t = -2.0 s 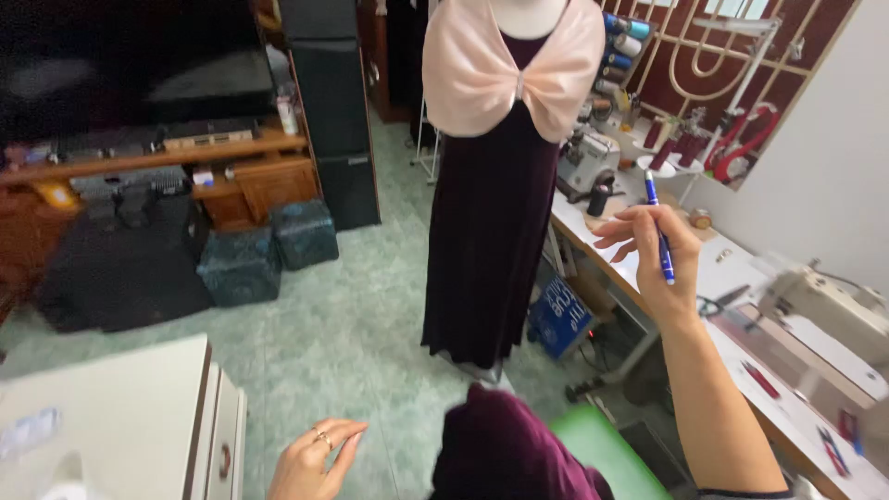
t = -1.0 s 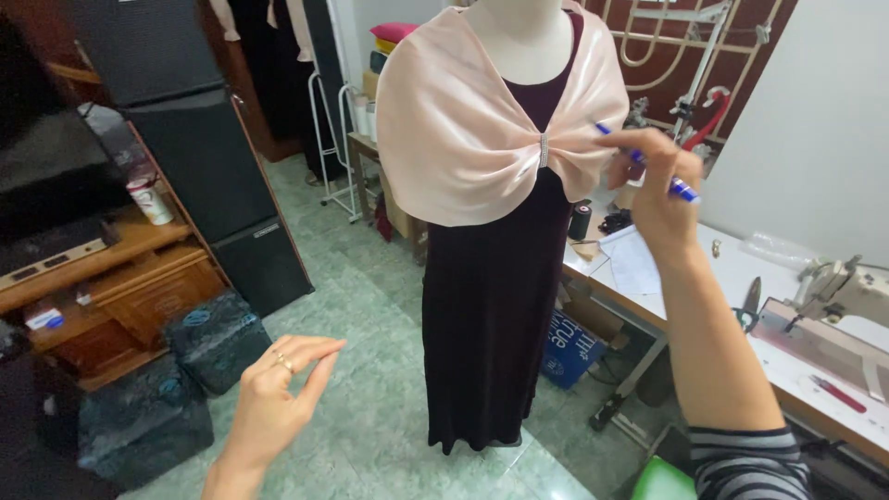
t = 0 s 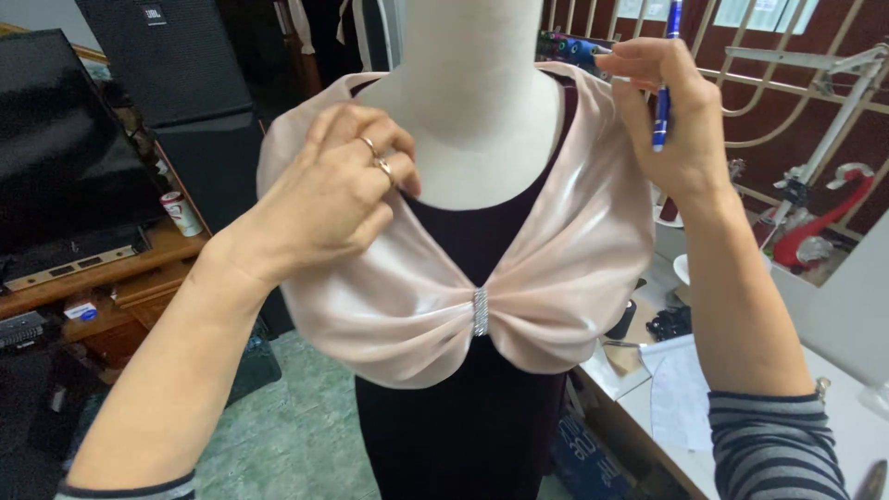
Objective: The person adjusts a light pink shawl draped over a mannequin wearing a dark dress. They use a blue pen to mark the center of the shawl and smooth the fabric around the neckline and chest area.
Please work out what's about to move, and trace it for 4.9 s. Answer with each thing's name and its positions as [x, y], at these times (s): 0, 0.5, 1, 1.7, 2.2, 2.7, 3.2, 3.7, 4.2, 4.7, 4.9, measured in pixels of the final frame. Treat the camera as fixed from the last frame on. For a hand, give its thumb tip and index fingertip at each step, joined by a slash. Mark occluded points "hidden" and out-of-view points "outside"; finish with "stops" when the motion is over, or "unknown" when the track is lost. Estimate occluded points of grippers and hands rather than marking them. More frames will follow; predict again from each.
blue pen: [667, 72] [615, 153] [537, 233] [723, 158] [713, 249] [711, 275] [704, 277] [625, 320] [647, 241] [619, 82] [582, 115]
left hand: [381, 197]/[405, 192] [428, 272]/[426, 263] [475, 288]/[481, 272] [521, 277]/[512, 246] [432, 319]/[436, 313] [470, 308]/[482, 294] [497, 304]/[494, 299] [512, 322]/[507, 295] [513, 340]/[512, 310] [495, 354]/[494, 313] [499, 361]/[486, 313]
right hand: [623, 81]/[618, 54] [564, 176]/[557, 173] [529, 249]/[503, 251] [673, 180]/[670, 169] [655, 256]/[660, 259] [652, 280]/[653, 287] [646, 285]/[645, 292] [579, 344]/[574, 344] [608, 275]/[600, 264] [611, 135]/[589, 129] [604, 168]/[561, 165]

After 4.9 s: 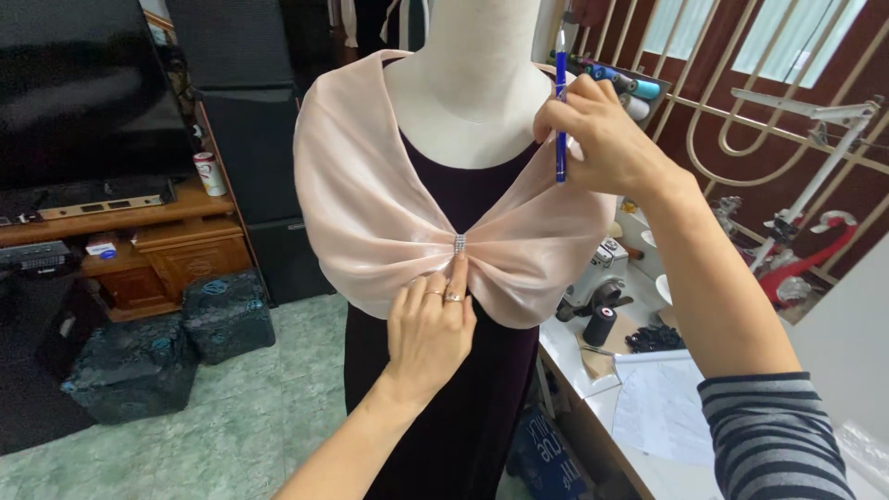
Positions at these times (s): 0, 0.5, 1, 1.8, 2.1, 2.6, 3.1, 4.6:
blue pen: [561, 103] [516, 163] [482, 184] [581, 130] [545, 264] [554, 124] [577, 180] [481, 288]
left hand: [468, 299]/[462, 253] [469, 307]/[458, 275] [464, 308]/[455, 276] [462, 307]/[457, 254] [463, 309]/[455, 258] [463, 310]/[459, 256] [471, 311]/[460, 283] [383, 113]/[387, 127]
right hand: [576, 150]/[540, 141] [542, 191]/[507, 188] [476, 234]/[481, 209] [538, 162]/[551, 136] [506, 269]/[500, 246] [572, 154]/[538, 146] [532, 204]/[530, 198] [471, 289]/[453, 289]

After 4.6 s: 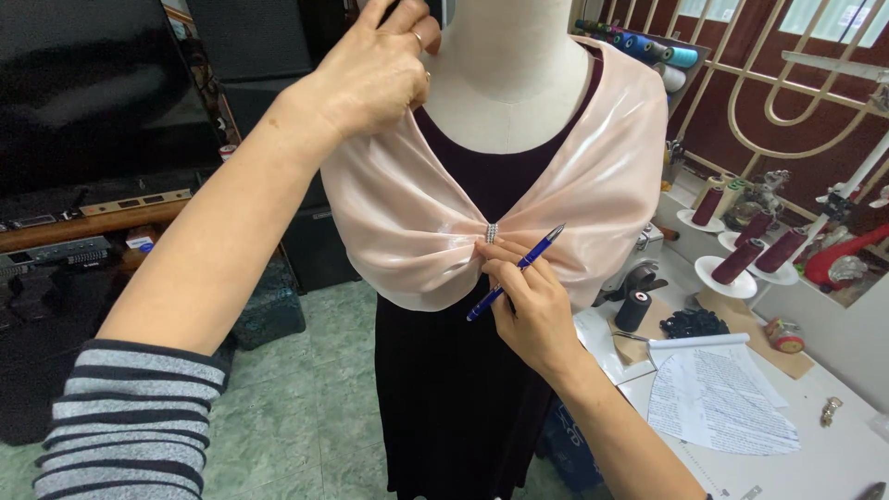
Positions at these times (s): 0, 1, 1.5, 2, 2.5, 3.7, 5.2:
blue pen: [515, 272] [513, 273] [512, 274] [512, 274] [515, 278] [519, 280] [592, 329]
left hand: [409, 96]/[413, 111] [392, 113]/[395, 134] [325, 78]/[309, 69] [340, 133]/[332, 145] [517, 194]/[524, 162] [581, 136]/[613, 112] [427, 315]/[437, 304]
right hand: [505, 274]/[486, 274] [502, 277]/[482, 274] [501, 276]/[479, 273] [489, 269]/[477, 269] [499, 278]/[481, 271] [510, 281]/[488, 275] [553, 298]/[557, 297]

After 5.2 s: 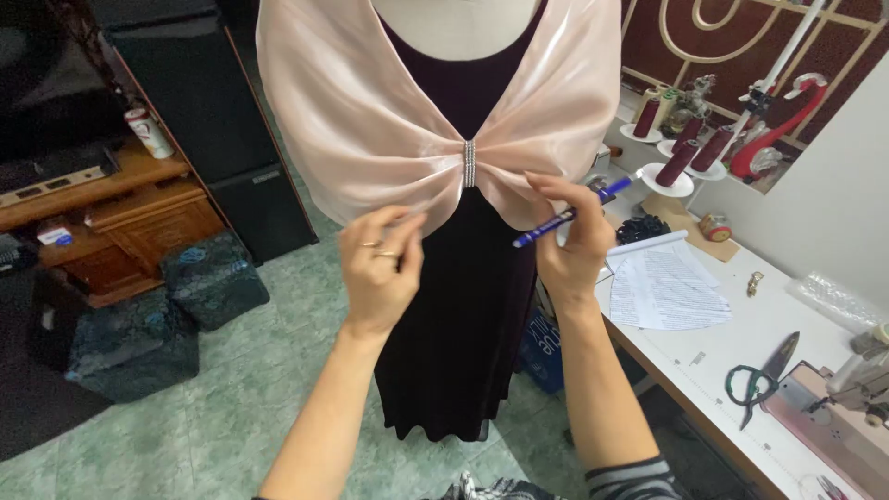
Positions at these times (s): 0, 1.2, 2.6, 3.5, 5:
blue pen: [572, 212] [573, 228] [599, 181] [622, 258] outside
left hand: [414, 232]/[423, 218] [420, 214]/[419, 204] [447, 122]/[460, 113] [452, 282]/[470, 267] [443, 205]/[465, 176]
right hand: [534, 192]/[539, 188] [522, 211]/[542, 215] [561, 171]/[568, 178] [595, 238]/[596, 252] outside

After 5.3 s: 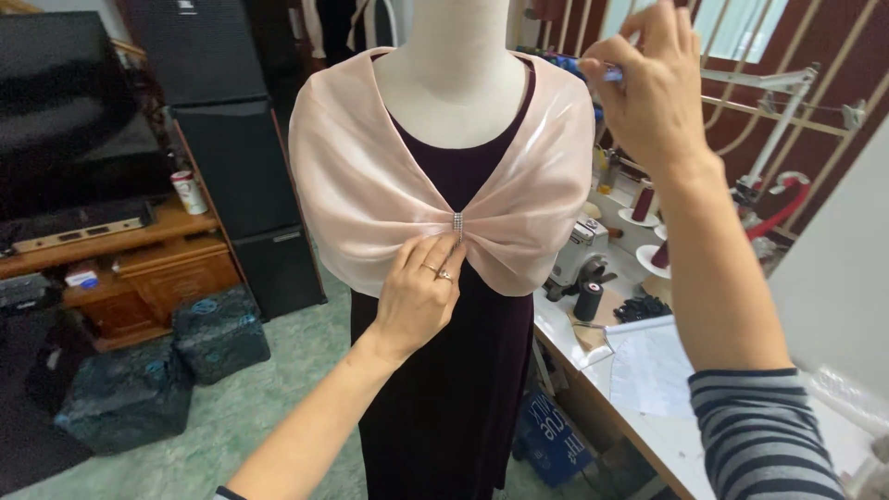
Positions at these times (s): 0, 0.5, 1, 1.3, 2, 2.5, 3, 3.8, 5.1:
blue pen: [625, 69] [545, 85] [536, 117] [533, 139] [558, 74] [495, 281] [541, 111] [497, 281] [481, 278]
left hand: [449, 277]/[467, 243] [463, 270]/[471, 239] [458, 257]/[469, 230] [459, 256]/[471, 230] [459, 264]/[473, 233] [458, 271]/[470, 242] [462, 269]/[471, 242] [457, 274]/[470, 246] [362, 69]/[361, 67]
right hand: [580, 61]/[594, 61] [548, 90]/[519, 88] [518, 138]/[521, 137] [517, 169]/[508, 160] [544, 96]/[536, 84] [502, 262]/[488, 250] [552, 121]/[516, 106] [490, 271]/[470, 247] [506, 266]/[467, 240]

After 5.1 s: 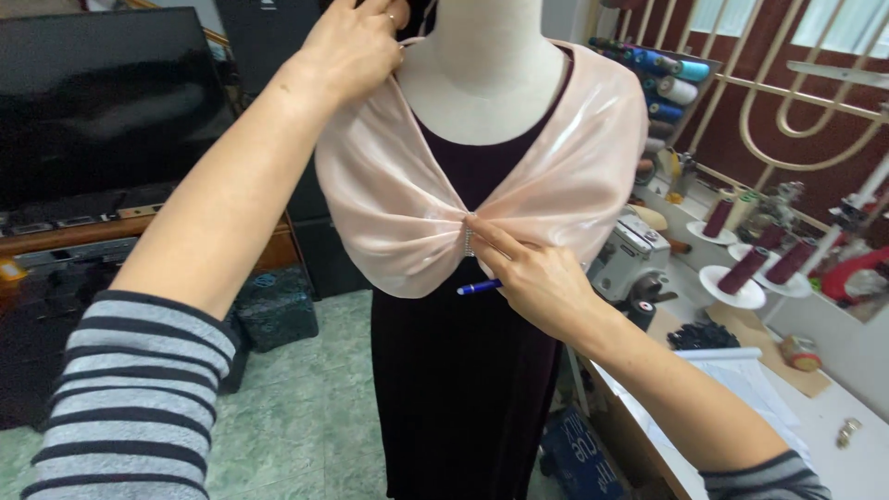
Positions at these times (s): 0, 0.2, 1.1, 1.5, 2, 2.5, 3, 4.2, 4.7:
left hand: [389, 62]/[390, 59] [404, 115]/[405, 116] [429, 141]/[439, 144] [416, 146]/[439, 136] [351, 332]/[353, 313] [326, 339]/[336, 322] [338, 341]/[348, 325] [447, 325]/[461, 284] [464, 318]/[478, 272]
right hand: [517, 275]/[478, 244] [519, 275]/[481, 246] [520, 275]/[477, 244] [527, 279]/[474, 243] [487, 266]/[472, 248] [506, 283]/[475, 243] [507, 288]/[471, 241] [491, 271]/[478, 251] [491, 275]/[481, 252]

